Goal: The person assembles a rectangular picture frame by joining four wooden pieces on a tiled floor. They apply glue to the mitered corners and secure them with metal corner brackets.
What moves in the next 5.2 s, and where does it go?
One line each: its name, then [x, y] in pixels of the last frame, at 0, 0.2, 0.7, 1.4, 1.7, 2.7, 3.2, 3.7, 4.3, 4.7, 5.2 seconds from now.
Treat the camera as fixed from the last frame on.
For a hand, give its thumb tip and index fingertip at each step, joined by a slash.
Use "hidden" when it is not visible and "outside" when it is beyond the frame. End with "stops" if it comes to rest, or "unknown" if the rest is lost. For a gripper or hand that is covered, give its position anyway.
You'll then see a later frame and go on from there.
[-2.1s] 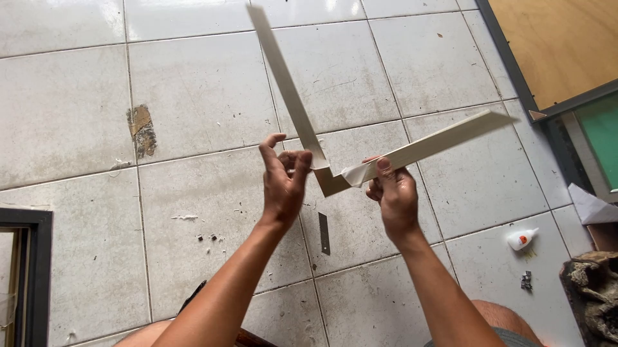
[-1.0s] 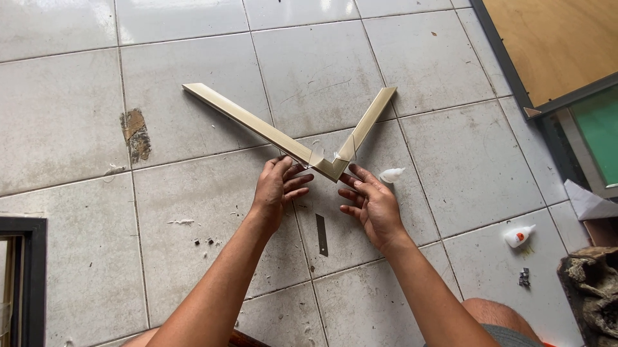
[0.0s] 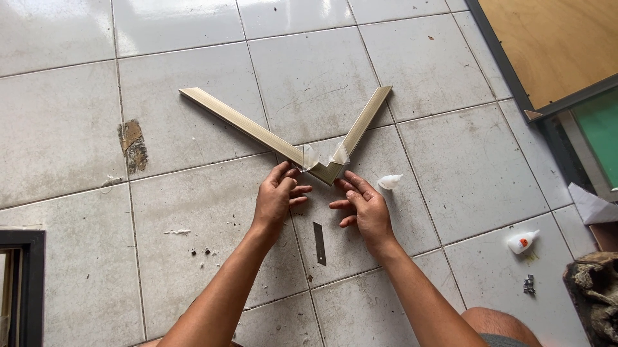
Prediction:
long beige mitered frame strip: hidden hidden hidden outside outside outside outside [342, 224] [273, 183] [273, 189] [264, 188]
short beige mitered frame strip: hidden hidden hidden hidden outside outside outside [413, 209] [371, 177] [381, 174] [379, 176]
left hand: [295, 183]/[290, 162] [298, 188]/[294, 161] [371, 239]/[371, 219] outside outside outside outside [354, 250]/[332, 217] [290, 186]/[289, 169] [290, 184]/[292, 185] [331, 214]/[330, 211]
right hand: [349, 194]/[346, 172] [349, 194]/[346, 173] [412, 230]/[394, 214] outside outside outside outside [436, 224]/[413, 219] [356, 211]/[375, 187] [360, 223]/[347, 202] [350, 209]/[343, 195]

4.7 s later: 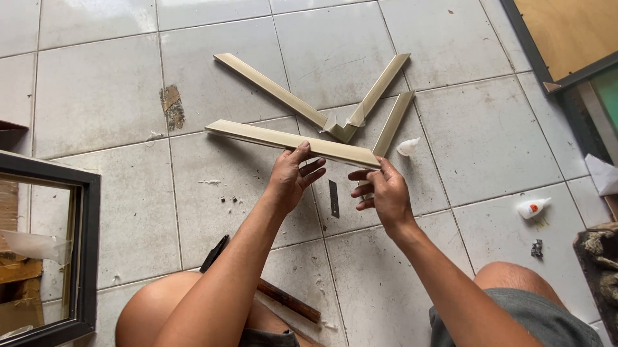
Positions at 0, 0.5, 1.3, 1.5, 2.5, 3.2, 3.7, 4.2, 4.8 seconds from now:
long beige mitered frame strip: [293, 144] [285, 142] [273, 143] [273, 141] [271, 144] [278, 125] stops
left hand: [308, 142]/[310, 145] [344, 168]/[344, 168] [343, 171]/[345, 176] [342, 171]/[345, 171] [332, 159]/[326, 164] [341, 170]/[342, 166] [347, 182]/[355, 162] [351, 187]/[366, 158] [355, 186]/[360, 157]
right hand: [370, 173]/[359, 157] [362, 164]/[356, 154] [359, 190]/[345, 159] [359, 191]/[345, 157] [350, 175]/[349, 168] [350, 191]/[379, 186] [350, 181]/[374, 181] [359, 163]/[365, 173] [368, 162]/[369, 155]

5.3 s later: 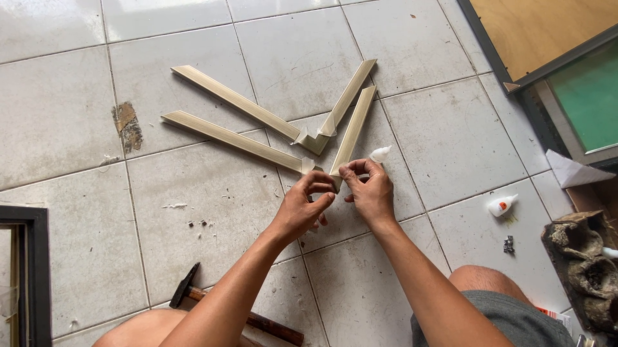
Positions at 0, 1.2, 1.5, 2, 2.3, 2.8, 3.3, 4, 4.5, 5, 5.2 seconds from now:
long beige mitered frame strip: [242, 143] [246, 156] stops
short beige mitered frame strip: [353, 136] [353, 128] [352, 132] [351, 132] [348, 130] [347, 128] [345, 127] stops
small plain white glue bottle: [380, 154] [380, 154] [380, 154] [380, 154] [380, 154] [380, 154] [380, 154] [380, 154] [380, 154] [363, 194] [354, 203]
left hand: [333, 196]/[335, 181] [318, 186]/[322, 171] [321, 191]/[325, 175] [322, 191]/[324, 177] [322, 191]/[325, 176] [323, 190]/[324, 175] [323, 191]/[325, 175] [326, 191]/[338, 178] stops
right hand: [341, 167]/[347, 169] [340, 166]/[348, 166] [341, 174]/[347, 175] [341, 170]/[350, 186] [339, 167]/[350, 185] [337, 164]/[349, 183] [338, 168]/[345, 186] [347, 187]/[340, 192] [383, 167]/[405, 146] [358, 201]/[362, 193] [349, 213]/[360, 210]

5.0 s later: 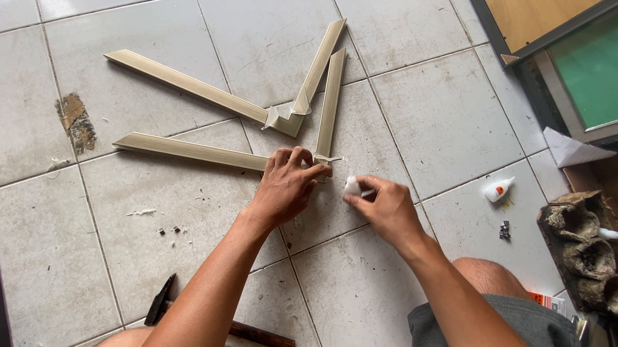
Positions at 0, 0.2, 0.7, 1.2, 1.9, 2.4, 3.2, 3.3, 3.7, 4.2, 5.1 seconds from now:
long beige mitered frame strip: [219, 156] [219, 155] [219, 156] [218, 155] [218, 155] [219, 155] [219, 155] [219, 155] [218, 155] [219, 154] [229, 122]
short beige mitered frame strip: [328, 114] [327, 111] [327, 112] [327, 112] [327, 112] [327, 112] [327, 111] [328, 110] [328, 110] [328, 110] [346, 116]
small plain white glue bottle: [352, 188] [343, 198] [337, 202] [336, 201] [337, 201] [371, 152] [372, 142] stops
right hand: [347, 195]/[351, 186] [338, 209]/[349, 204] [334, 210]/[345, 210] [332, 209]/[343, 209] [333, 207]/[343, 208] [363, 163]/[373, 154] [318, 191]/[335, 178] [322, 183]/[335, 174] [336, 195]/[349, 173] [336, 184]/[340, 173] [331, 177]/[327, 171]

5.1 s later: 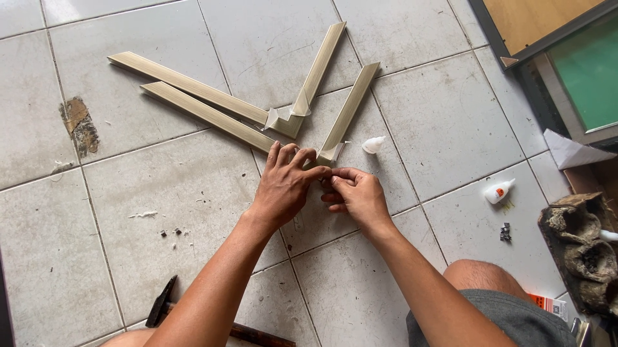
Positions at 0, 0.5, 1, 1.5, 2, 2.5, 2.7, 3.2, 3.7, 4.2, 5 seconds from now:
long beige mitered frame strip: [230, 125] [227, 125] [223, 142] [225, 82] [252, 69] [255, 65] [253, 67] [235, 63] [256, 63] [276, 66] [283, 65]
short beige mitered frame strip: [346, 119] [345, 118] [337, 113] [373, 112] [396, 139] [399, 190] [400, 192] [371, 211] [364, 222] [357, 231] [358, 231]
small plain white glue bottle: [372, 145] [372, 145] [372, 145] [372, 145] [372, 145] [372, 145] [372, 145] [372, 145] [340, 153] [325, 170] [323, 172]
left hand: [312, 178]/[324, 175] [298, 176]/[301, 156] [302, 166]/[275, 169] [296, 146]/[279, 133] [296, 143]/[281, 118] [309, 187]/[309, 124] [301, 181]/[301, 148] [294, 169]/[290, 147] [294, 170]/[295, 150] [289, 173]/[301, 150] [289, 173]/[302, 153]
right hand: [331, 179]/[327, 173] [337, 172]/[332, 167] [328, 150]/[327, 166] [315, 166]/[321, 166] [321, 158]/[315, 169] [306, 171]/[303, 158] [301, 178]/[298, 163] [350, 176]/[356, 167] [330, 160]/[329, 156] [319, 174]/[316, 164] [315, 177]/[311, 167]

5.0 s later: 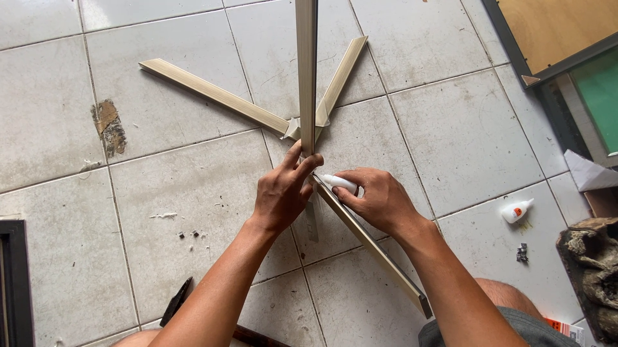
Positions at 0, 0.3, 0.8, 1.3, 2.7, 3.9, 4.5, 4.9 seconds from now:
long beige mitered frame strip: [307, 77] [307, 77] [308, 76] [301, 74] [281, 73] [279, 72] [214, 119] [216, 115]
short beige mitered frame strip: [373, 244] [373, 244] [373, 244] [375, 241] [377, 236] [378, 235] [287, 246] [288, 246]
small plain white glue bottle: [341, 183] [341, 183] [340, 184] [342, 182] [354, 166] [354, 167] [348, 177] [347, 176]
left hand: [307, 182]/[321, 163] [307, 182]/[321, 163] [308, 183]/[321, 163] [307, 184]/[320, 161] [313, 180]/[314, 159] [312, 179]/[314, 158] stops
right hand: [333, 187]/[329, 177] [333, 188]/[329, 179] [333, 187]/[330, 177] [337, 184]/[334, 175] [346, 170]/[352, 165] [344, 167]/[346, 161] [332, 180]/[332, 180] [332, 179]/[333, 179]

